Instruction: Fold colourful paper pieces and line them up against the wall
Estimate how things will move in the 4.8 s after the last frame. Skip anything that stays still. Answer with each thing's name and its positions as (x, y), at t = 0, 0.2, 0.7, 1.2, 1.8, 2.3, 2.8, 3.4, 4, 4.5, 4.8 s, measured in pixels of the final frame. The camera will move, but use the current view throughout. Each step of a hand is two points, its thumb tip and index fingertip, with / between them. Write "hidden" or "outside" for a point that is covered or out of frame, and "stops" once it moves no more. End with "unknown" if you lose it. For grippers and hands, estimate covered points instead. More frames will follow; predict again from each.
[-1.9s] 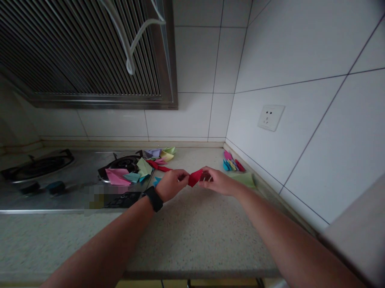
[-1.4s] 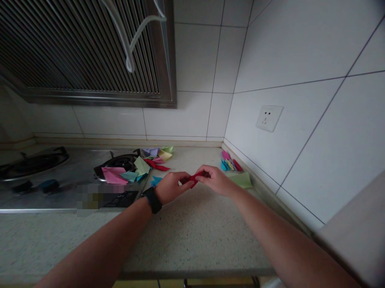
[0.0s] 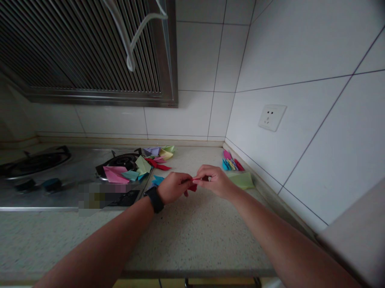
right hand: (195, 182)/(194, 182) (195, 183)/(194, 183) (198, 175)/(200, 178) (198, 175)/(197, 176) (200, 172)/(198, 172) (197, 178)/(195, 178) (196, 181)/(196, 180) (195, 184)/(194, 185) (195, 184)/(194, 187) (196, 182)/(197, 184) (196, 181)/(196, 182)

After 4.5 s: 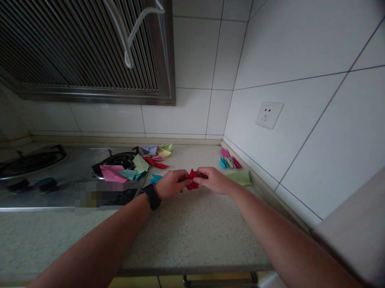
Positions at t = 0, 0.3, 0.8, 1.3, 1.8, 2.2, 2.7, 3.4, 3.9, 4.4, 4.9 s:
left hand: (194, 181)/(191, 184) (193, 180)/(191, 185) (192, 181)/(191, 186) (190, 183)/(186, 187) (190, 180)/(185, 186) (190, 177)/(191, 178) (190, 176)/(191, 177) (190, 174)/(191, 171) (190, 178)/(191, 180) (192, 180)/(190, 181) (192, 182)/(189, 182)

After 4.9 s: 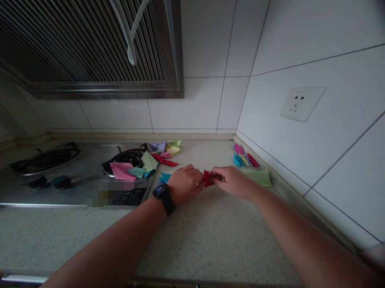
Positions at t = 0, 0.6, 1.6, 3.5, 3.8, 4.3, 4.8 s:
red folded paper piece: (208, 178) (204, 181) (228, 145) (232, 148) stops
left hand: (204, 183)/(200, 183) (202, 183)/(199, 185) (231, 145)/(230, 147) (224, 156)/(224, 159) (228, 176)/(224, 179) (237, 197)/(231, 195) (252, 229)/(241, 224)
right hand: (213, 180)/(212, 180) (215, 175)/(214, 175) (238, 156)/(237, 158) (233, 159)/(231, 160) (229, 160)/(228, 160) (221, 165)/(218, 161) (216, 173)/(212, 172)

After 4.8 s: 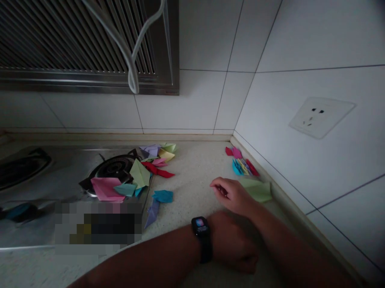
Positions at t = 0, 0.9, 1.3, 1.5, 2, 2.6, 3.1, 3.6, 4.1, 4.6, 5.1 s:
red folded paper piece: (162, 173) (162, 173) (159, 172) (160, 172) (193, 175) (212, 167) (206, 171) (207, 173) (205, 169) (208, 172) (208, 172)
left hand: (257, 263)/(244, 253) (261, 274)/(260, 263) (260, 275)/(275, 266) (261, 278)/(278, 267) (265, 278)/(249, 266) (200, 171)/(201, 185) (205, 167)/(205, 178) (203, 168)/(207, 178) (203, 167)/(203, 170) (207, 170)/(205, 170) (206, 170)/(203, 170)
right hand: (216, 190)/(212, 189) (166, 185)/(169, 173) (161, 179)/(169, 172) (165, 178)/(169, 173) (197, 183)/(197, 181) (216, 175)/(215, 174) (209, 178)/(210, 175) (213, 172)/(213, 176) (211, 175)/(211, 174) stops

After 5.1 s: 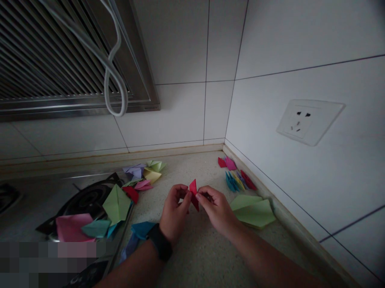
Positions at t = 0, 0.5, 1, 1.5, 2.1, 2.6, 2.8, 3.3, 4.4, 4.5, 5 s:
left hand: (191, 192)/(189, 190) (194, 193)/(193, 192) (195, 196)/(196, 194) (183, 220)/(193, 204) (188, 215)/(195, 199) (189, 217)/(194, 199) stops

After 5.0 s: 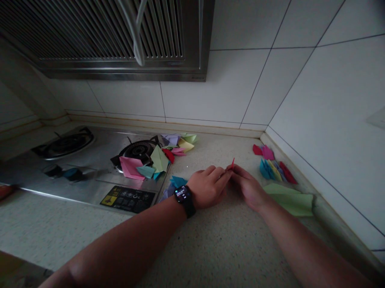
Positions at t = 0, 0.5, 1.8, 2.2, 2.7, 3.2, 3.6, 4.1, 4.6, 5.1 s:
red folded paper piece: (232, 166) (230, 167) (224, 175) (224, 173) (226, 175) (225, 175) (225, 171) (220, 172) (245, 156) (260, 169)
left hand: (226, 186)/(233, 173) (225, 184)/(232, 171) (218, 179)/(218, 180) (217, 178)/(217, 175) (221, 178)/(224, 176) (222, 177)/(221, 175) (220, 171)/(219, 168) (214, 164)/(215, 166) (212, 164)/(212, 157) (216, 172)/(219, 174)
right hand: (228, 173)/(227, 172) (229, 171)/(227, 172) (226, 173)/(222, 176) (226, 171)/(225, 175) (227, 172)/(226, 176) (226, 172)/(225, 176) (228, 172)/(227, 175) (234, 183)/(232, 182) (251, 183)/(246, 172) (257, 185)/(263, 184)

